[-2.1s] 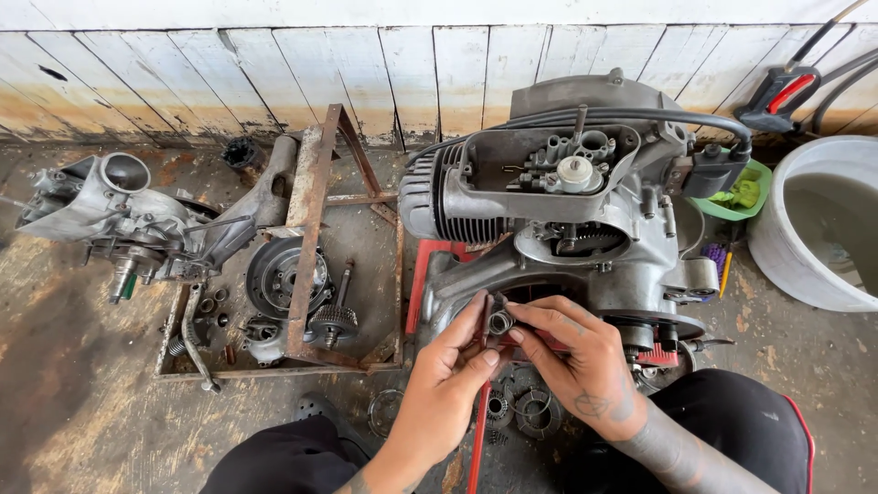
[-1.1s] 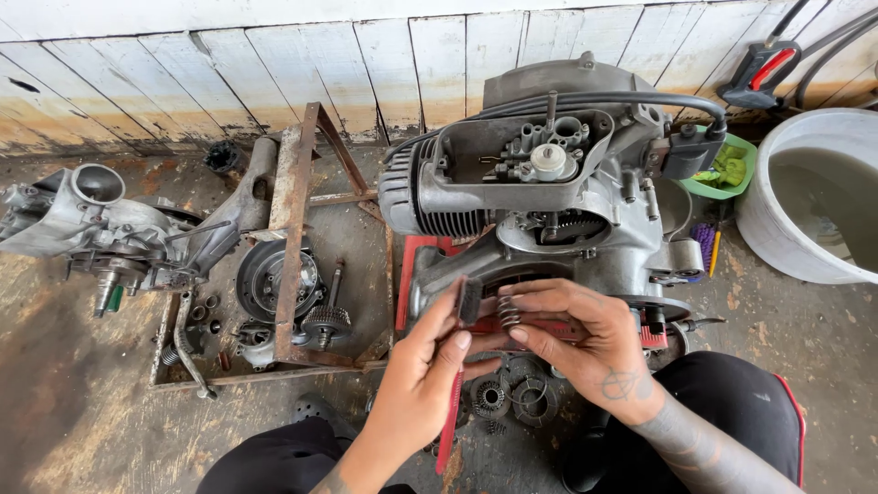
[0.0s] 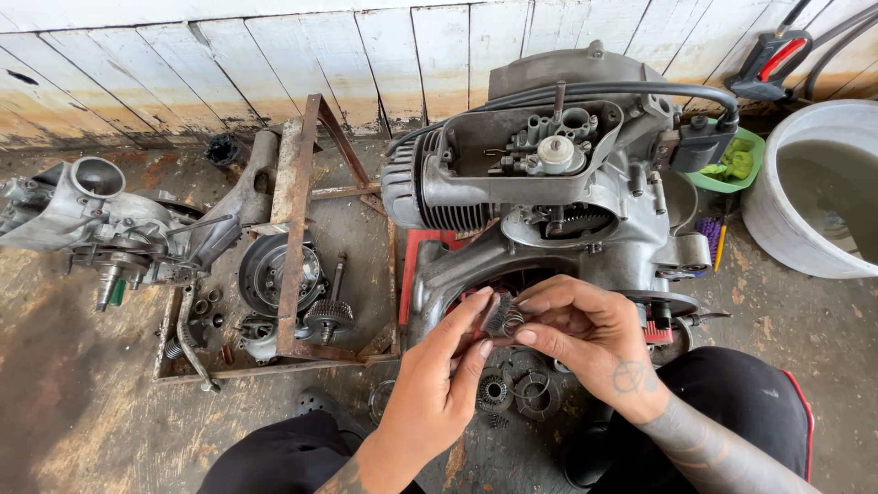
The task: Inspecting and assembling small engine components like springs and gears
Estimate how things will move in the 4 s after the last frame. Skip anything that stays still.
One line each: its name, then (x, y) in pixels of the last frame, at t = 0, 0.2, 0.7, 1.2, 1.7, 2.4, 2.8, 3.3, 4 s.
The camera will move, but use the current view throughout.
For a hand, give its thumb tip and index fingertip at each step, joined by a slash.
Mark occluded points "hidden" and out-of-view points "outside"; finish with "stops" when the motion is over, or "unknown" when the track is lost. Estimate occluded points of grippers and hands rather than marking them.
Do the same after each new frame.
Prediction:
red toothbrush with black bristles: (491, 316) (502, 320) (508, 342) (479, 389) (473, 399) (473, 400) (469, 410) (470, 414) (490, 320)
small metal coil spring: (513, 322) (515, 329) (529, 337) (501, 311) (515, 318) (510, 325) (509, 327) (497, 318) (492, 334)
left hand: (486, 350)/(488, 294) (491, 353)/(500, 300) (499, 366)/(518, 315) (493, 335)/(503, 293) (500, 344)/(510, 310) (495, 346)/(509, 308) (503, 350)/(512, 306) (491, 329)/(509, 309) (495, 347)/(500, 308)
right hand: (529, 337)/(528, 316) (530, 337)/(527, 319) (535, 347)/(545, 322) (521, 348)/(521, 302) (523, 341)/(515, 306) (517, 346)/(503, 304) (518, 352)/(524, 321) (510, 343)/(507, 313) (506, 357)/(508, 323)

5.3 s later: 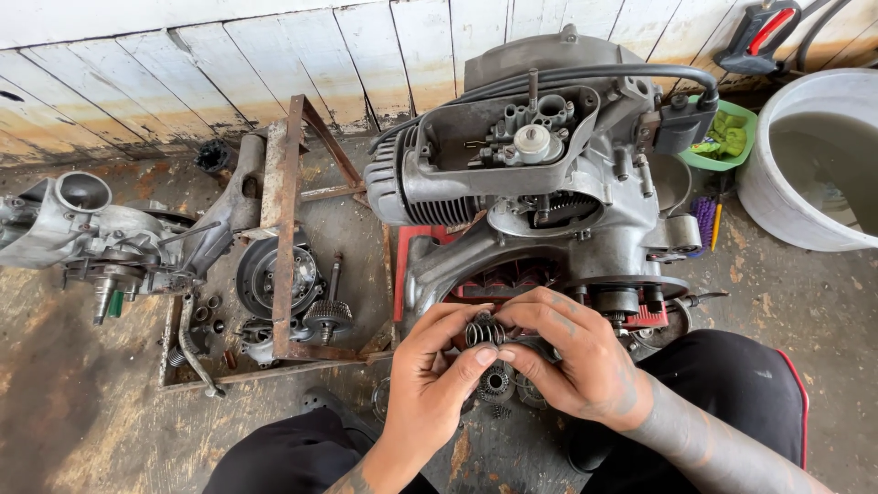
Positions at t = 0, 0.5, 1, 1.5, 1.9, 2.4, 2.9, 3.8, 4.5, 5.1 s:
red toothbrush with black bristles: (483, 318) (485, 316) (488, 312) (482, 308) (483, 312) (455, 408) (475, 317) (453, 398) (457, 380) (514, 354)
small metal coil spring: (483, 333) (484, 330) (483, 324) (481, 318) (480, 324) (484, 325) (485, 324) (482, 320) (467, 312) (469, 313)
left hand: (490, 350)/(493, 312) (494, 348)/(495, 313) (490, 341)/(497, 307) (490, 339)/(492, 304) (495, 340)/(492, 300) (483, 337)/(501, 306) (487, 338)/(498, 305) (478, 329)/(496, 315) (463, 322)/(488, 301) (478, 332)/(481, 295)
right hand: (502, 353)/(501, 317) (505, 322)/(507, 359) (495, 346)/(507, 317) (502, 334)/(500, 297) (508, 340)/(498, 306) (500, 343)/(509, 313) (500, 340)/(498, 304) (496, 335)/(507, 312) (484, 346)/(490, 292) (490, 334)/(479, 320)

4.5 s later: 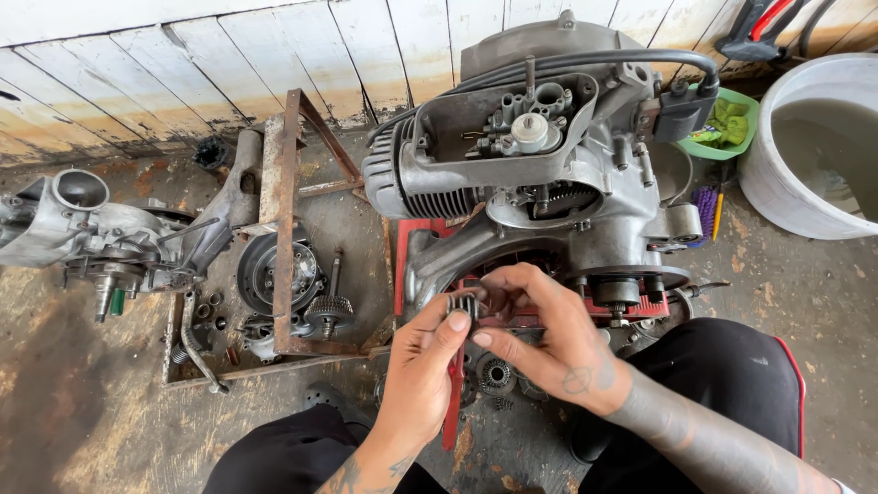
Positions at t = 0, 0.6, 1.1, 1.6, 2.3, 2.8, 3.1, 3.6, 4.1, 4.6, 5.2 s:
red toothbrush with black bristles: (454, 376) (512, 350) (494, 322) (492, 322) (489, 310) (493, 311) (492, 306) (486, 341) (638, 444) outside outside
small metal coil spring: (464, 307) (466, 309) (476, 317) (479, 317) (479, 307) (489, 321) (486, 314) (459, 323) outside outside (451, 450)
left hand: (460, 318)/(485, 296) (474, 328)/(478, 290) (475, 337)/(460, 316) (467, 333)/(472, 326) (479, 344)/(467, 315) (471, 344)/(479, 325) (467, 333)/(481, 316) (436, 329)/(456, 325) (371, 482)/outside outside (457, 459)/(452, 439)
right hand: (481, 342)/(487, 288) (487, 330)/(476, 316) (494, 341)/(486, 322) (493, 341)/(486, 316) (493, 323)/(483, 303) (494, 344)/(485, 307) (490, 334)/(482, 305) (493, 349)/(478, 321) (590, 420)/(583, 403) outside/(587, 482) outside/(574, 475)

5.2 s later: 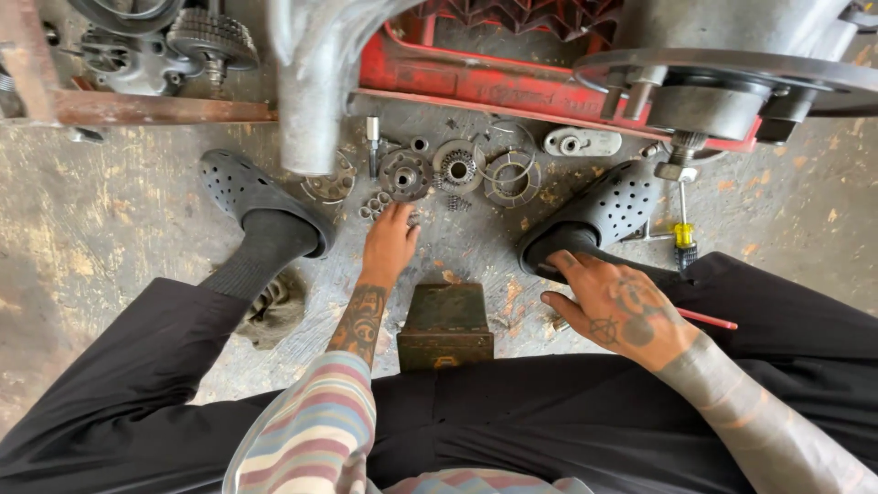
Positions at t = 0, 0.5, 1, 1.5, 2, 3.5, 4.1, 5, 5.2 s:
red toothbrush with black bristles: (642, 302) (632, 303) (638, 306) (621, 300) (645, 340) (637, 304) (687, 292) hidden hidden
small metal coil spring: hidden hidden hidden hidden hidden (430, 255) (324, 388) hidden hidden
left hand: (417, 229)/(412, 209) (407, 217)/(411, 205) (408, 226)/(411, 207) (427, 237)/(422, 210) (448, 231)/(442, 198) (439, 279)/(435, 246) (371, 490)/(377, 318) unknown
right hand: (548, 296)/(556, 262) (544, 303)/(550, 269) (548, 304)/(553, 269) (528, 312)/(534, 272) (544, 342)/(554, 308) (534, 300)/(545, 264) (720, 345)/(606, 248) unknown

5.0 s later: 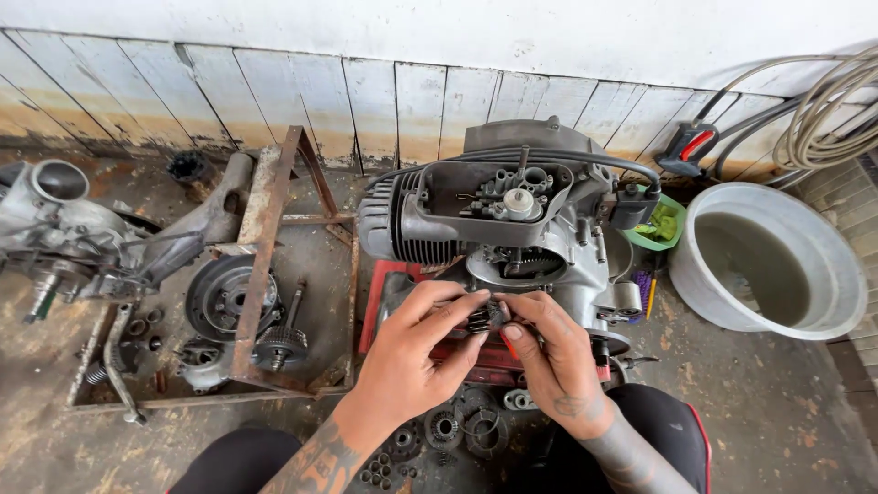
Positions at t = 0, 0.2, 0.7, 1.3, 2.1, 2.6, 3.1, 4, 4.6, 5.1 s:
red toothbrush with black bristles: (510, 343) (499, 339) (497, 355) (495, 371) (495, 337) (482, 355) (474, 364) (468, 366) (470, 367) (473, 381)
small metal coil spring: (479, 318) (469, 320) (462, 331) (465, 333) (465, 327) (470, 332) (475, 328) (472, 336) (471, 329) (472, 329)
left hand: (478, 338)/(485, 295) (468, 339)/(475, 296) (465, 350)/(468, 318) (467, 354)/(470, 313) (468, 354)/(459, 309) (474, 358)/(460, 317) (477, 358)/(475, 316) (472, 357)/(476, 321) stops
right hand: (508, 329)/(495, 300) (499, 331)/(487, 303) (516, 317)/(492, 300) (484, 334)/(470, 315) (512, 333)/(496, 315) (503, 339)/(490, 316) (509, 328)/(494, 309) (510, 321)/(491, 306) (508, 317)/(488, 301) (508, 312)/(489, 301)

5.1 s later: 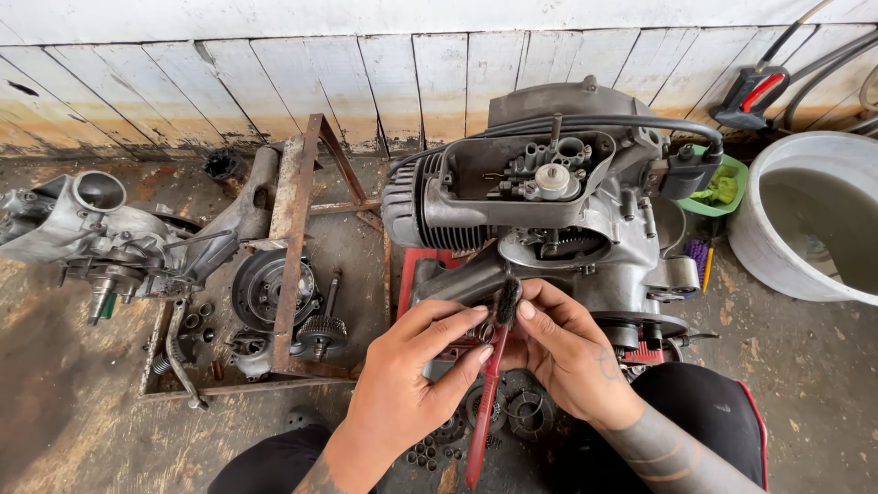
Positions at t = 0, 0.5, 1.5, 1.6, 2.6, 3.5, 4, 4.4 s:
red toothbrush with black bristles: (491, 381) (495, 394) (495, 402) (497, 402) (509, 406) (505, 406) stops
left hand: (482, 356)/(486, 316) (487, 355)/(485, 315) (473, 351)/(469, 326) (478, 355)/(466, 329) (481, 366)/(477, 331) stops
right hand: (526, 308)/(505, 297) (519, 311)/(500, 307) (503, 326)/(477, 324) (505, 327)/(479, 329) stops

